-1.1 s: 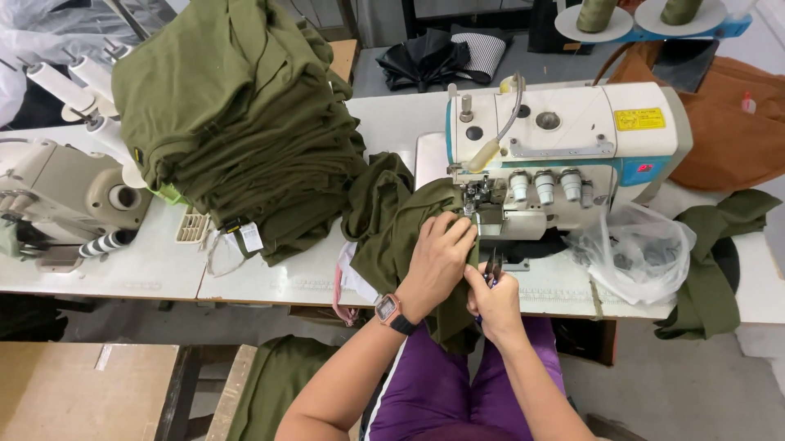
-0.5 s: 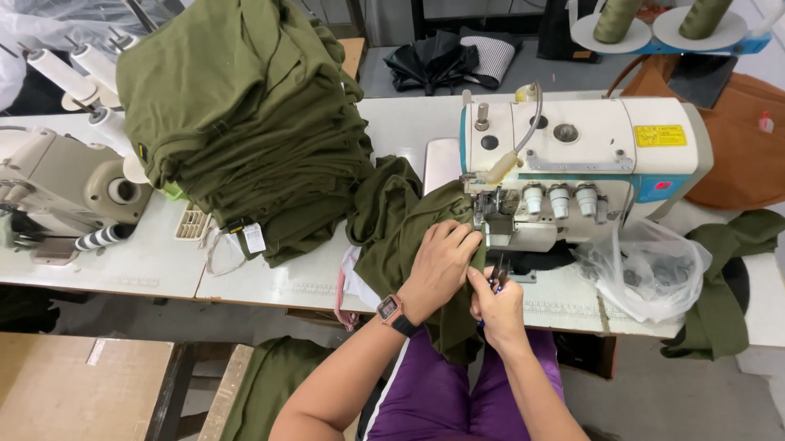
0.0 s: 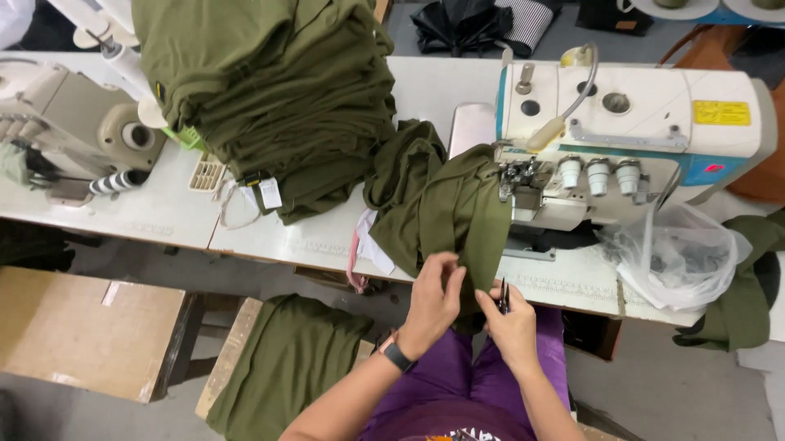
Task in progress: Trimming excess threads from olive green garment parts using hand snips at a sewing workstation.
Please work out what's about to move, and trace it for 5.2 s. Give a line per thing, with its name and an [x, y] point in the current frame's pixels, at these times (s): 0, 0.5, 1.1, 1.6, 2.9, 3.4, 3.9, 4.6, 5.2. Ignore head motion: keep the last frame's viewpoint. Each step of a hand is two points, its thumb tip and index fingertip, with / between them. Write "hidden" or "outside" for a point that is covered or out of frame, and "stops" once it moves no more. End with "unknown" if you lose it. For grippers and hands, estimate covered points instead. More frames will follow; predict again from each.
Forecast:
olive green garment with band: [444, 214] [443, 224] [447, 227] [442, 229] [450, 231] [451, 226] [458, 234] [462, 221] [456, 227]
blue-handled thread snips: [503, 298] [493, 311] [501, 319] [601, 283] [499, 328] [507, 309] [546, 303] [540, 281] [536, 266]
left hand: [461, 269]/[458, 260] [454, 273]/[468, 276] [476, 345]/[483, 327] [416, 321]/[411, 330] [442, 292]/[451, 285] [441, 306]/[448, 297] [437, 289]/[443, 274] [372, 208]/[363, 209] [400, 269]/[404, 259]
right hand: [481, 292]/[487, 298] [464, 308]/[471, 312] [473, 316]/[486, 324] [576, 266]/[580, 267] [467, 316]/[465, 312] [478, 314]/[473, 305] [515, 303]/[515, 301] [467, 271]/[467, 272] [530, 269]/[537, 270]

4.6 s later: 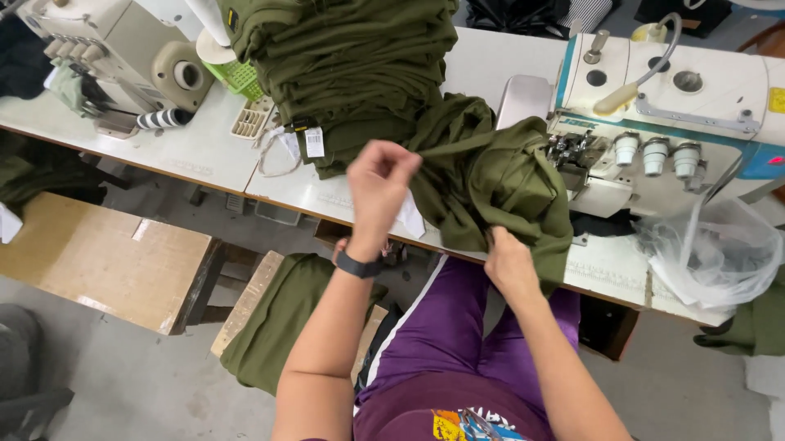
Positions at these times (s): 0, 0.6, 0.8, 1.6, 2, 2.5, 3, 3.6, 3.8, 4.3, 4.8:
olive green garment with band: [503, 186] [492, 196] [487, 203] [504, 183] [492, 204] [488, 206] [512, 215] [522, 228] [521, 239] [509, 243] [506, 238]
blue-handled thread snips: [570, 257] [565, 246] [573, 255] [517, 218] [599, 237] [560, 245] [608, 263] [607, 256] [611, 298] [573, 280] [567, 303]
left hand: [420, 158]/[411, 157] [432, 229]/[437, 219] [428, 234]/[432, 237] [475, 187]/[488, 188] [433, 156]/[439, 148] [437, 195]/[441, 193] [475, 220]/[476, 212] [482, 239]/[484, 238] [485, 285]/[477, 296] [511, 322]/[516, 319] [514, 299]/[517, 302]
right hand: [496, 241]/[496, 243] [560, 248]/[565, 251] [553, 252]/[556, 249] [506, 209]/[505, 207] [580, 217]/[581, 216] [539, 225]/[541, 225] [568, 239]/[570, 237] [590, 232]/[583, 236] [581, 274]/[575, 271] [536, 269]/[537, 261] [529, 298]/[531, 298]

